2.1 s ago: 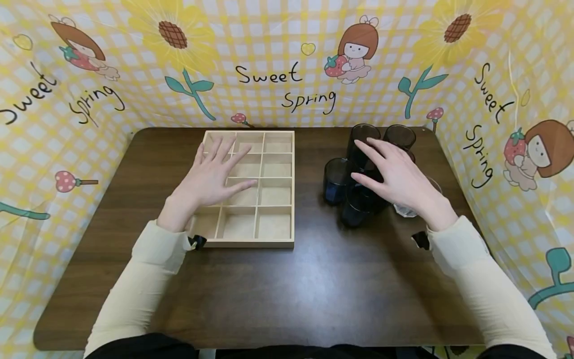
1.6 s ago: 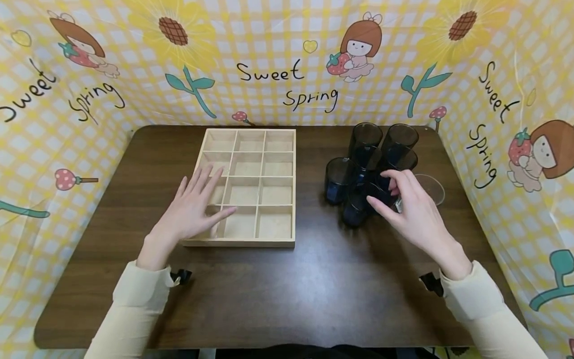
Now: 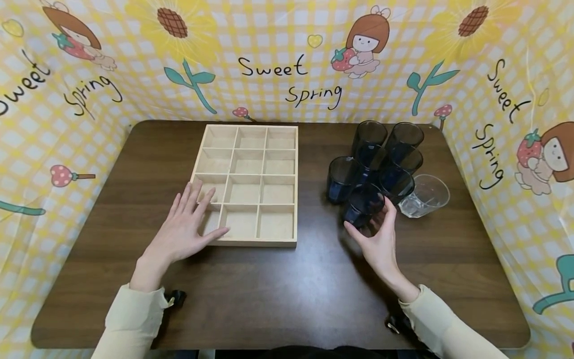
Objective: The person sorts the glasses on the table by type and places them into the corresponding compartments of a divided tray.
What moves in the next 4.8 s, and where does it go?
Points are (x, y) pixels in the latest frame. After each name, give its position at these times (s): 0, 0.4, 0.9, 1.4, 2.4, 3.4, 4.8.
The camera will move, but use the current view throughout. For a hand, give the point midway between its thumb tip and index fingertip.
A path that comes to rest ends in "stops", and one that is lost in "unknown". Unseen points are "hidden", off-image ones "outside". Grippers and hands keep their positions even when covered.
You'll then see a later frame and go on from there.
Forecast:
dark tinted glass: (363, 205) (361, 207) (359, 207) (357, 209) (313, 185) (281, 131) (279, 127)
right hand: (353, 209) (348, 205) (344, 202) (341, 204) (298, 185) (268, 128) (269, 125)

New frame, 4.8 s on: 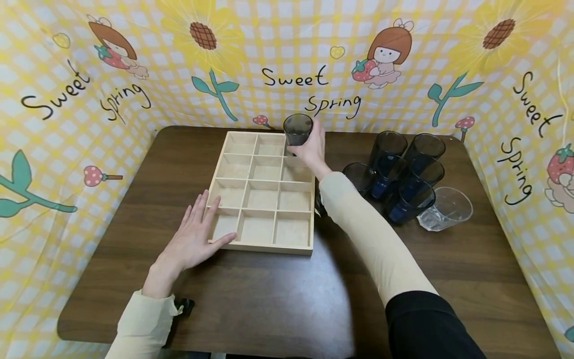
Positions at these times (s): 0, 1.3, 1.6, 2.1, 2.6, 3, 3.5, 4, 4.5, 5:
right hand: (288, 133) (295, 134) (305, 149) (344, 177) (363, 192) (361, 200) (354, 197) (349, 191) (343, 182) (337, 178)

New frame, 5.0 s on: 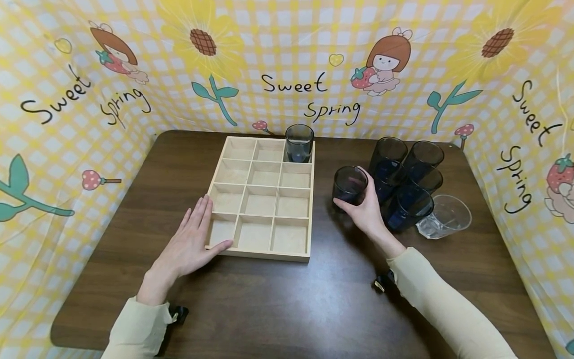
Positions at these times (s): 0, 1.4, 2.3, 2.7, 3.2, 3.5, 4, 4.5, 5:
dark tinted glass: (349, 188) (336, 177) (317, 164) (308, 163) (301, 162) (300, 161) (299, 164) stops
right hand: (336, 184) (324, 170) (306, 156) (297, 154) (290, 155) (288, 154) (288, 161) (287, 164) (287, 165)

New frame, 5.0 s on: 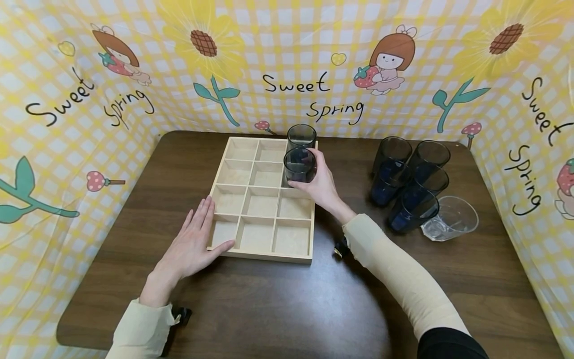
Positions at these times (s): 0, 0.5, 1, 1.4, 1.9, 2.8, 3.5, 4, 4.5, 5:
dark tinted glass: (414, 210) (414, 210) (414, 210) (414, 210) (414, 210) (411, 212) (401, 212) (391, 213) stops
right hand: (289, 166) (297, 162) (318, 176) (344, 182) (392, 188) (402, 206) (388, 205) (376, 206) stops

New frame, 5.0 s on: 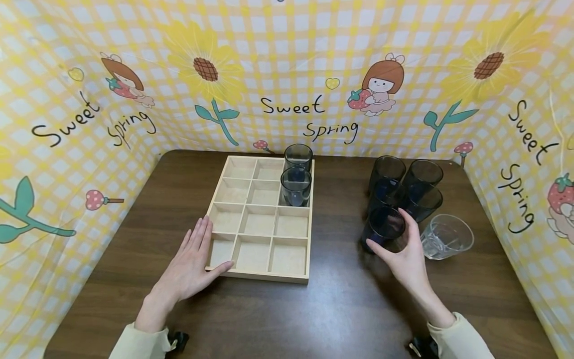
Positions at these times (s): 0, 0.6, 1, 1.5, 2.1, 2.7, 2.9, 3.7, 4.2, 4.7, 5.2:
dark tinted glass: (383, 229) (383, 230) (380, 230) (368, 231) (348, 220) (322, 210) (315, 207) (299, 208) (299, 207) (296, 211) (294, 213)
right hand: (373, 224) (368, 225) (364, 225) (353, 223) (336, 213) (313, 201) (305, 198) (290, 202) (288, 202) (286, 208) (283, 212)

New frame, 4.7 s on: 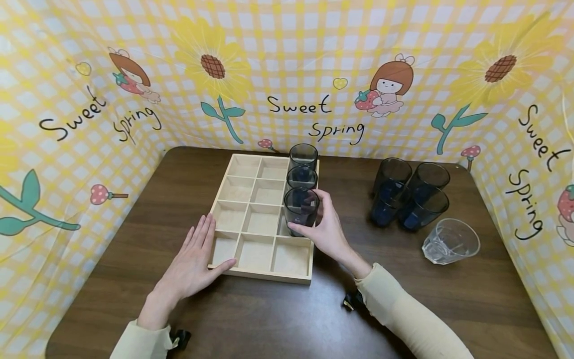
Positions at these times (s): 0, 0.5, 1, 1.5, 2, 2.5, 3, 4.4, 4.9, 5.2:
dark tinted glass: (388, 202) (388, 202) (388, 202) (388, 202) (388, 202) (388, 202) (388, 202) (391, 203) (384, 208) (373, 211)
right hand: (290, 208) (287, 211) (288, 213) (305, 211) (333, 211) (375, 212) (385, 208) (380, 196) (371, 200) (362, 202)

